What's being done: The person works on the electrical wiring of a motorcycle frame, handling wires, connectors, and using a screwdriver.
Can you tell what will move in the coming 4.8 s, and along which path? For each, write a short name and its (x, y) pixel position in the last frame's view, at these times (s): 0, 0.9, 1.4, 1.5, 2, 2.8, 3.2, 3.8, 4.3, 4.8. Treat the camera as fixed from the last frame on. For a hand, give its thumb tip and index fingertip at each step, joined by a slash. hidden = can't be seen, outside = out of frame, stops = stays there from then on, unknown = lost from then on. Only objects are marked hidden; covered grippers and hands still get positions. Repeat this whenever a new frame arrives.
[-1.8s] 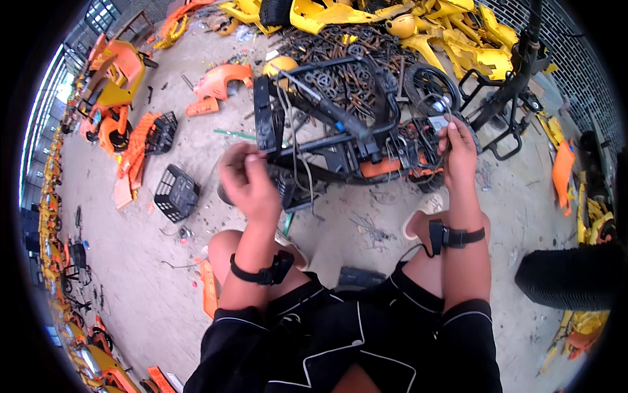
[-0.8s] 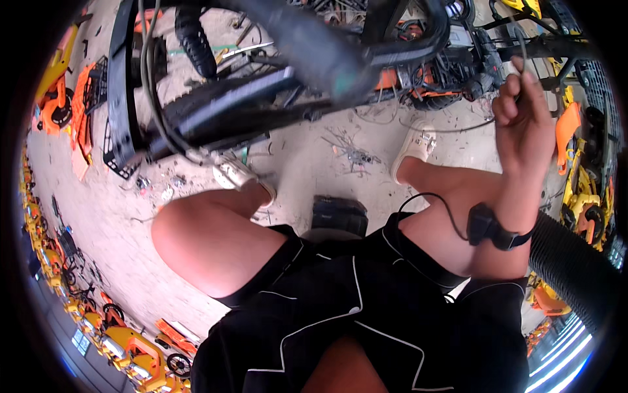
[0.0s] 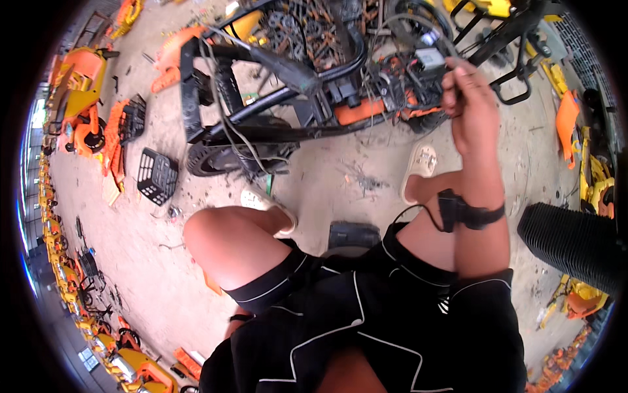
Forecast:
thin grey cable: (454, 57) (418, 128) (404, 133) (392, 133) (345, 99) (366, 149) (337, 201) (307, 196) (295, 188) (306, 185)
left hand: (248, 254)/(247, 254) (387, 225)/(390, 207) (313, 190)/(324, 172) (291, 181)/(302, 149) (224, 211)/(232, 159) (344, 199)/(357, 182) (322, 198)/(332, 204) (308, 203)/(324, 206) (297, 195)/(313, 194) (309, 192)/(320, 188)
right hand: (460, 70)/(447, 61) (453, 108)/(450, 98) (468, 89)/(460, 88) (465, 93)/(460, 95) (391, 105)/(385, 114) (368, 130)/(364, 129) (348, 193)/(337, 175) (306, 187)/(300, 184) (299, 189)/(291, 176) (312, 184)/(304, 175)

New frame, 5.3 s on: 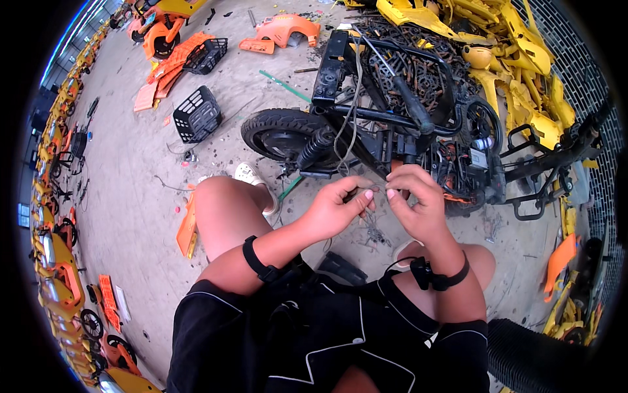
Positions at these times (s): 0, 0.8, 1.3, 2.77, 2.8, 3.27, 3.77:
long black-handled screwdriver: (399, 84) (399, 84) (399, 84) (399, 84) (399, 84) (406, 83) (481, 136)
thin grey cable: (378, 187) (376, 192) (375, 192) (350, 149) (350, 148) (355, 142) (362, 177)
left hand: (372, 195)/(378, 192) (373, 199)/(371, 197) (370, 200)/(369, 196) (341, 165)/(337, 157) (341, 166)/(337, 158) (346, 167)/(352, 167) (344, 187)/(355, 172)
right hand: (391, 193)/(392, 188) (385, 199)/(387, 194) (384, 199)/(387, 194) (425, 149)/(432, 125) (423, 145)/(433, 119) (419, 109)/(435, 89) (532, 153)/(532, 148)

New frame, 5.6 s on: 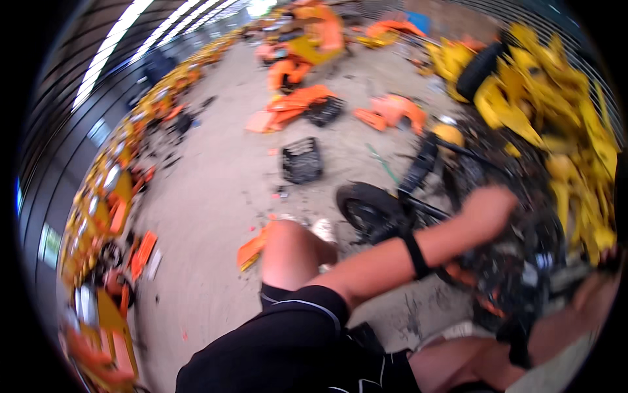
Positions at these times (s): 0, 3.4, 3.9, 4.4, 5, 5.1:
left hand: (500, 214)/(504, 208) (499, 199)/(510, 200) (500, 199)/(511, 199) (505, 198)/(516, 196) (503, 198)/(523, 192) (503, 198)/(523, 192)

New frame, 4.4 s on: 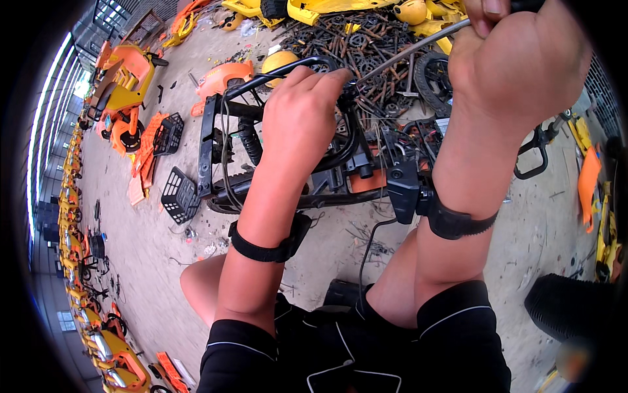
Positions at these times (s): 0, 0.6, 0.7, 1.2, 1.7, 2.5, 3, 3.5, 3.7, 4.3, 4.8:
left hand: (332, 90)/(345, 78) (327, 94)/(350, 66) (328, 93)/(351, 65) (331, 92)/(341, 76) (341, 92)/(341, 81) (338, 96)/(341, 87) (341, 93)/(340, 84) stops

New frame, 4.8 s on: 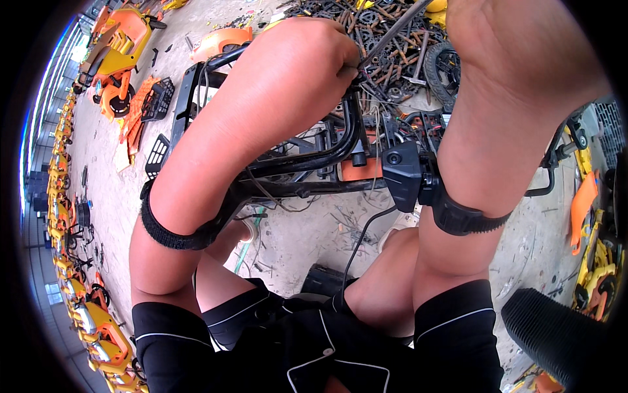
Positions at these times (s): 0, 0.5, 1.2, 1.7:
thin grey cable: (380, 112) (382, 112) (377, 113) (367, 119)

